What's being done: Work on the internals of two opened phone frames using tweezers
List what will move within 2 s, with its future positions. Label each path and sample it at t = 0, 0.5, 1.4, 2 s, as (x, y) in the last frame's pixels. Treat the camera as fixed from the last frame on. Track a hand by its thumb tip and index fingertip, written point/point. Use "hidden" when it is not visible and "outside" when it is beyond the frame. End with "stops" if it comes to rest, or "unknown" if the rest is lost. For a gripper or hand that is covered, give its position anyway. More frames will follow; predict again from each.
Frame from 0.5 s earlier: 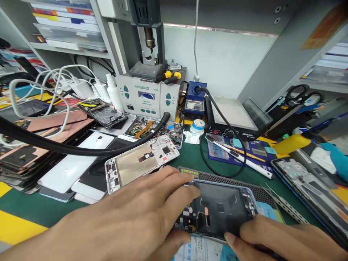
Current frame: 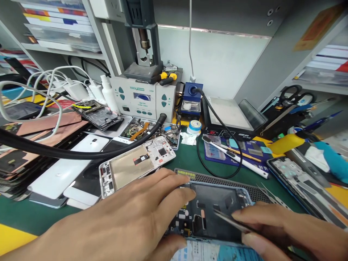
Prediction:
opened dark phone frame with blue rim: (207, 211) (209, 213) (199, 216) (200, 214)
left hand: (174, 235)/(193, 199) (171, 230)/(193, 197) (181, 235)/(191, 208) (191, 239)/(202, 195)

